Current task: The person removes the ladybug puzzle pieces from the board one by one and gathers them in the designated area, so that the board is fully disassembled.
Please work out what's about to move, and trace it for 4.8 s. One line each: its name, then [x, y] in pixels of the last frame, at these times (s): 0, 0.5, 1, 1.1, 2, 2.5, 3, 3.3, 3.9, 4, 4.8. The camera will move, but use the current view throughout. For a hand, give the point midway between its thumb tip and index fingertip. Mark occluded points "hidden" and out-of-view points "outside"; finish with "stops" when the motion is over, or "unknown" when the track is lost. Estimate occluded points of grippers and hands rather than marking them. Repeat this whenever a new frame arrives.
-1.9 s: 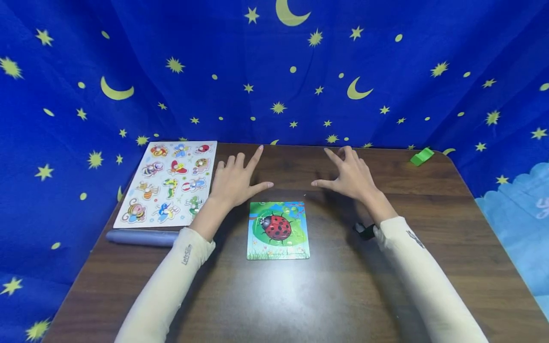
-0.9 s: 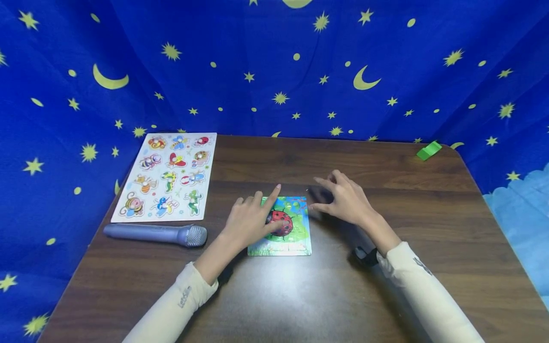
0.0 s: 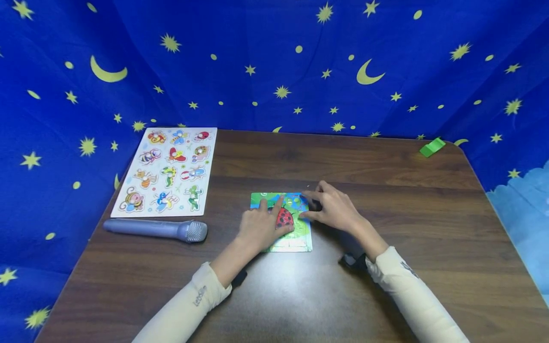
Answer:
blue and green corner puzzle piece: [296, 203] [296, 203] [296, 203] [296, 203] [296, 203] [296, 203] [300, 202] [321, 201] [376, 201] [381, 202] [382, 203]
right hand: [299, 206] [299, 207] [298, 207] [298, 207] [297, 206] [296, 206] [303, 204] [323, 203] [378, 203] [383, 205] [383, 204]

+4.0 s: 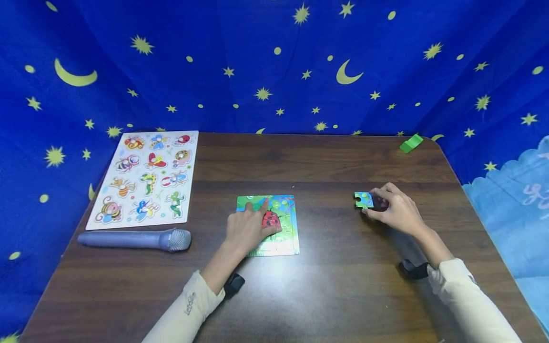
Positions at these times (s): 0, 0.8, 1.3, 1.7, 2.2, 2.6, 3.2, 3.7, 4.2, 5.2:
blue, green and red edge puzzle piece: hidden hidden [265, 205] [265, 205] [265, 205] [265, 205] [264, 205] [264, 205] [264, 205] [312, 197]
left hand: [273, 215] [272, 215] [263, 213] [257, 213] stops
right hand: [366, 202] [367, 202] [328, 200] [285, 208] [268, 209] [268, 210] [267, 211] [264, 216] [264, 213] [313, 198]

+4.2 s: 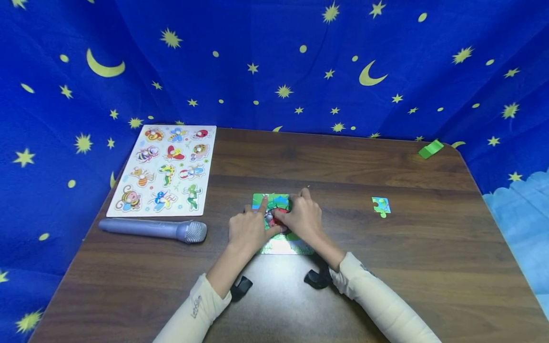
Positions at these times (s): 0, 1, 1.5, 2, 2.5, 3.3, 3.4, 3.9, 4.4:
blue, green and red edge puzzle piece: [280, 203] [329, 198] [353, 200] [355, 201] stops
left hand: [273, 212] [274, 212] [274, 212] [274, 211] [274, 211] [261, 212] stops
right hand: [279, 211] [330, 199] [354, 201] [356, 202] [355, 199] [322, 196] [314, 196] [275, 211] [269, 209]

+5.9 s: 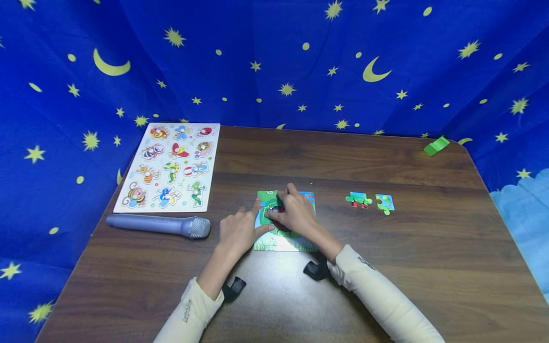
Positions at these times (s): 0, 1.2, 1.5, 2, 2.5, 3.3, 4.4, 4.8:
green corner puzzle piece: [269, 200] [306, 195] [319, 197] [329, 196] stops
left hand: [265, 212] [265, 212] [265, 212] [265, 212] [265, 212] [284, 222] [288, 228] [289, 228]
right hand: [269, 207] [307, 197] [321, 198] [331, 197] [333, 196] [305, 220] [295, 221] [296, 220]

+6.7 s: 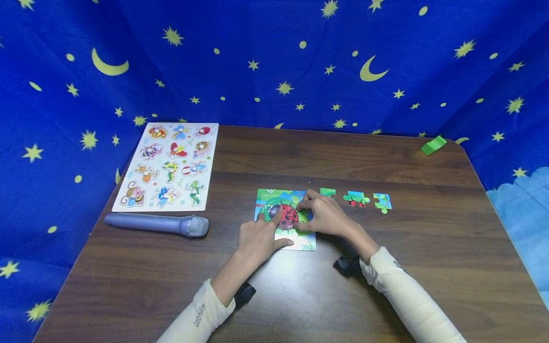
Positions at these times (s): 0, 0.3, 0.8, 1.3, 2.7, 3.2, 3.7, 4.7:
red and light green edge puzzle piece: [300, 216] [300, 217] [301, 217] [320, 220] [386, 226] stops
left hand: [286, 226] [286, 226] [286, 226] [286, 226] [286, 226] [286, 226] [280, 223] [273, 225]
right hand: [294, 220] [295, 219] [298, 220] [315, 220] [381, 228] [381, 226] [359, 223] [288, 218]

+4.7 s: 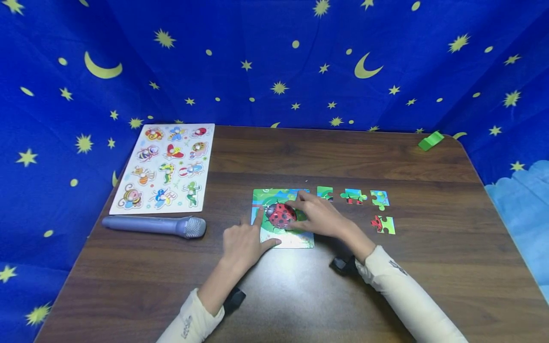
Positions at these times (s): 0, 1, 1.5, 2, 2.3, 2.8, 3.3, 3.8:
red black-spotted puzzle piece: [280, 215] [280, 215] [280, 215] [279, 215] [282, 216] [281, 216] [293, 220] [324, 219]
right hand: [284, 217] [279, 216] [279, 218] [279, 216] [282, 218] [282, 220] [293, 222] [322, 221]

